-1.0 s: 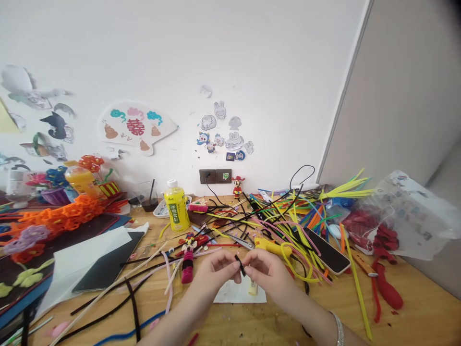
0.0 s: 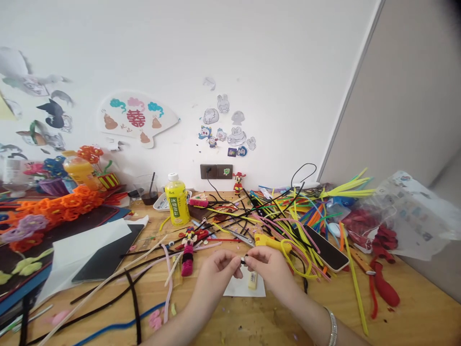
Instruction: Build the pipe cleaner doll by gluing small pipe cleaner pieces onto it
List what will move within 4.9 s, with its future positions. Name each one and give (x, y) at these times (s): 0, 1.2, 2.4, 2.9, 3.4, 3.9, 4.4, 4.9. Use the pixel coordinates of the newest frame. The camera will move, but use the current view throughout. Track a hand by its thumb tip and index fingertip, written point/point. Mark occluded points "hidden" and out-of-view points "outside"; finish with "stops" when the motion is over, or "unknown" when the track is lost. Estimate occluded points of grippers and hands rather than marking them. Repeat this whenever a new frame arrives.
small black pipe cleaner piece: (243, 261) (245, 283) (245, 276) (242, 265) (244, 266) (245, 264) stops
left hand: (243, 255)/(241, 267) (253, 277)/(244, 288) (244, 273)/(242, 289) (244, 259)/(241, 274) (249, 264)/(243, 272) (248, 263)/(244, 273) (245, 255)/(240, 269) (248, 260)/(242, 271)
right hand: (244, 258)/(245, 261) (249, 278)/(249, 288) (246, 270)/(246, 283) (246, 265)/(246, 268) (245, 268)/(247, 270) (245, 264)/(248, 271) (244, 262)/(246, 263) (244, 259)/(247, 267)

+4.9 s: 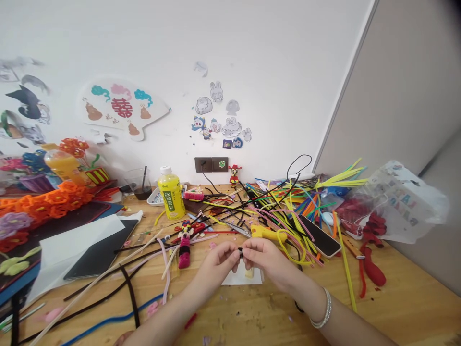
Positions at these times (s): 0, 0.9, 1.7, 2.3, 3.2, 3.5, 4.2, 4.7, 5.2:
small black pipe cleaner piece: (241, 252) (241, 254) (241, 254) (243, 260) (243, 258) (244, 260) (243, 257) (245, 258) (246, 266)
left hand: (245, 251)/(239, 262) (242, 256)/(238, 266) (240, 253)/(238, 265) (240, 263)/(244, 267) (245, 260)/(239, 267) (247, 257)/(243, 267) (246, 255)/(242, 264) (248, 261)/(241, 262) (249, 271)/(242, 266)
right hand: (240, 250)/(243, 257) (247, 254)/(245, 259) (245, 257)/(244, 259) (242, 258)/(247, 264) (244, 258)/(242, 258) (245, 265)/(246, 263) (245, 260)/(244, 257) (245, 259)/(244, 257) (247, 265)/(246, 270)

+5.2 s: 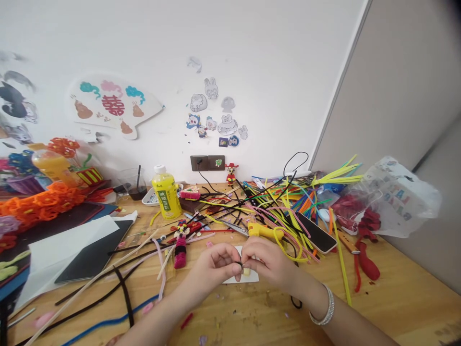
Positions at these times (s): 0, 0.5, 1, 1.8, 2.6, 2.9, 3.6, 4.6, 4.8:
small black pipe cleaner piece: (241, 265) (240, 261) (241, 261) (236, 251) (236, 253) (236, 255) (235, 255) (237, 256) (236, 252)
left hand: (244, 269)/(238, 265) (241, 262)/(237, 268) (238, 263)/(242, 271) (229, 263)/(238, 257) (231, 264)/(241, 263) (233, 262)/(240, 268) (236, 261)/(239, 254) (235, 261)/(241, 259) (234, 257)/(238, 252)
right hand: (242, 264)/(242, 269) (240, 260)/(241, 263) (239, 259)/(242, 262) (237, 251)/(239, 258) (237, 251)/(239, 257) (235, 253)/(239, 259) (236, 254)/(241, 259) (238, 257)/(241, 259) (239, 253)/(240, 256)

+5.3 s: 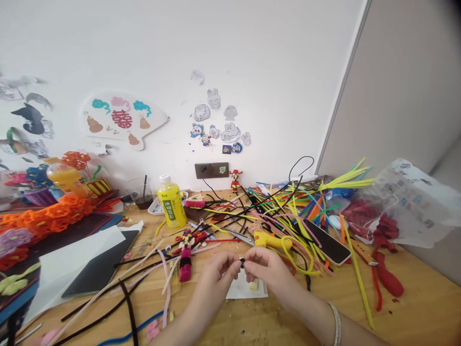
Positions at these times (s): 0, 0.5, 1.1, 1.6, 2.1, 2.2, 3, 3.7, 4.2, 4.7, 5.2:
small black pipe cleaner piece: (242, 261) (244, 269) (242, 263) (243, 265) (249, 251) (248, 252) (247, 266) (242, 273) (236, 290) stops
small pink pipe cleaner coil: (215, 257) (215, 257) hidden hidden hidden hidden (240, 270) (220, 237) (224, 243) (227, 246) (223, 241)
left hand: (240, 262)/(238, 274) (248, 265)/(244, 274) (238, 270)/(244, 266) (238, 270)/(240, 267) (231, 262)/(228, 268) (235, 261)/(234, 266) (243, 269)/(246, 268) (221, 240)/(223, 236) (225, 246)/(227, 244) (225, 248)/(231, 249) (223, 245)/(226, 245)
right hand: (242, 263)/(245, 267) (245, 267)/(245, 274) (245, 261)/(247, 269) (244, 261)/(248, 269) (249, 251)/(251, 254) (250, 256)/(249, 256) (246, 270)/(243, 267) (240, 275)/(238, 276) (265, 245)/(254, 238) (274, 247)/(264, 236) (260, 245)/(257, 243)

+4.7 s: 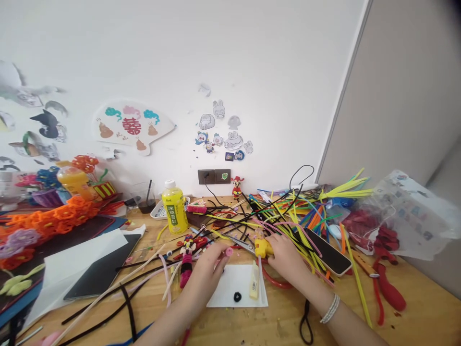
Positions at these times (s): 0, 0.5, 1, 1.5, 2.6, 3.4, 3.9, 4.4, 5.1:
left hand: (227, 254)/(233, 255) (225, 251)/(227, 251) (224, 253)/(230, 249) (224, 252)/(229, 248) stops
right hand: (275, 255)/(265, 244) (261, 252)/(259, 250) (258, 258)/(258, 254) (258, 259)/(259, 251) (259, 256)/(260, 251) (259, 260)/(258, 252) (258, 258)/(259, 255) (259, 259)/(259, 254) (258, 260)/(258, 259)

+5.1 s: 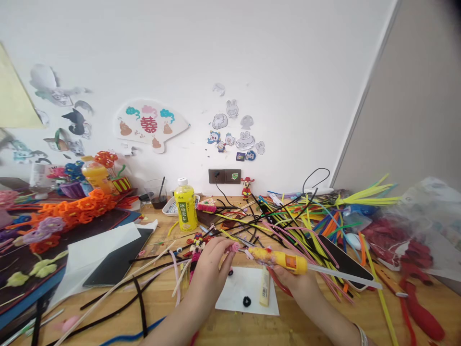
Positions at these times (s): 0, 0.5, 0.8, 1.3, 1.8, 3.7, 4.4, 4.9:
small black pipe cleaner piece: (246, 302) (246, 302) (246, 302) (246, 302) (246, 302) (246, 302) (246, 302) (253, 276)
small pink pipe cleaner coil: (236, 247) (237, 248) (237, 248) (237, 248) (236, 247) (239, 252) (238, 249) (244, 255)
left hand: (233, 251)/(238, 248) (233, 252)/(239, 250) (233, 253)/(239, 249) (233, 252)/(238, 249) (232, 251)/(238, 248) (233, 255)/(240, 248) (235, 253)/(240, 250) (240, 259)/(246, 255)

